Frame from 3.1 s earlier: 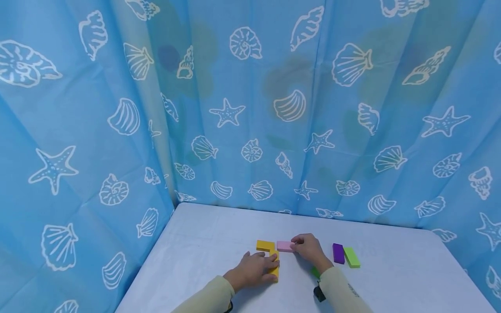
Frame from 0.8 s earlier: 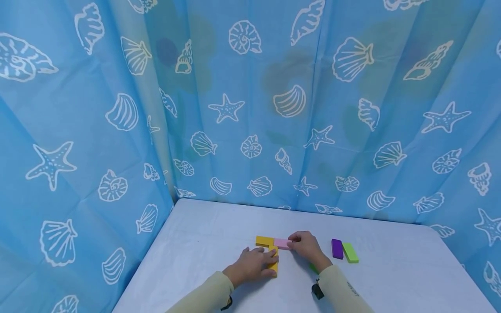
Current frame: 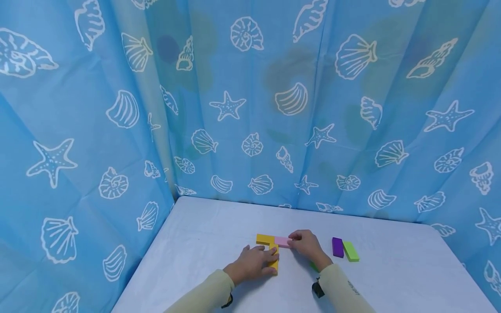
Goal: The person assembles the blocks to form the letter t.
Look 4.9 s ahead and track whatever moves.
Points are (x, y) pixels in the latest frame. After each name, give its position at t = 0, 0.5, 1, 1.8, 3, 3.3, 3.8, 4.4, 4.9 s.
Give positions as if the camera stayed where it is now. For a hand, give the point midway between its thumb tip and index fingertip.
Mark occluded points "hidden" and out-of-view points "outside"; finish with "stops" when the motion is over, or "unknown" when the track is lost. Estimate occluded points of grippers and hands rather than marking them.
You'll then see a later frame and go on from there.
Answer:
right hand: (291, 237) (291, 237) (291, 237) (290, 235) (302, 231) (306, 233) (316, 232) (322, 233) (327, 234)

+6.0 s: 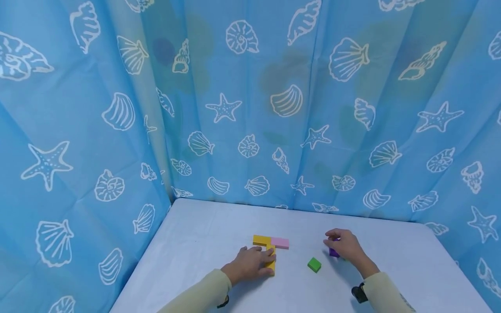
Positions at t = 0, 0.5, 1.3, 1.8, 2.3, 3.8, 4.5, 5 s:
purple rectangular block: (333, 251) (333, 251) (333, 251) (334, 246) (326, 244) (316, 242) stops

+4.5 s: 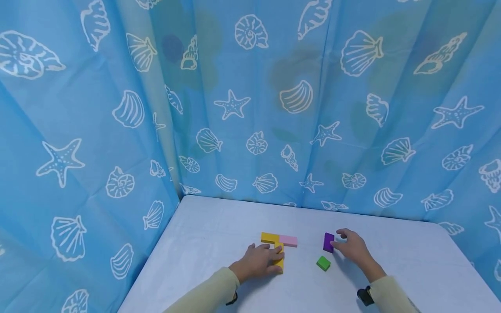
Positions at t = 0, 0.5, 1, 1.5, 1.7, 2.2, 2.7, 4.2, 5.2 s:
purple rectangular block: (329, 243) (329, 242) (326, 241) (324, 241) (321, 239) (313, 234) (305, 228) (284, 227) (282, 227)
right hand: (335, 234) (332, 234) (329, 233) (327, 233) (323, 232) (315, 227) (307, 222) (287, 221) (285, 222)

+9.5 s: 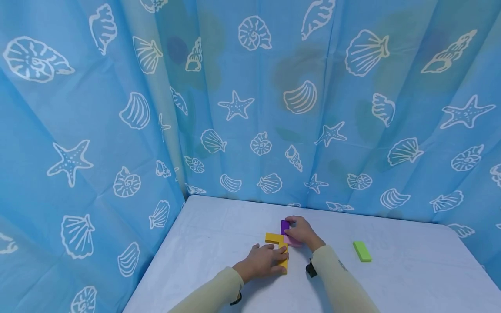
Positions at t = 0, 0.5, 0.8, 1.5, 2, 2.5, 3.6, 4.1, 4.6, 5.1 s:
right hand: (288, 223) (288, 223) (288, 223) (286, 225) (288, 223) (309, 222) (336, 237) (331, 247) (327, 258) (320, 262)

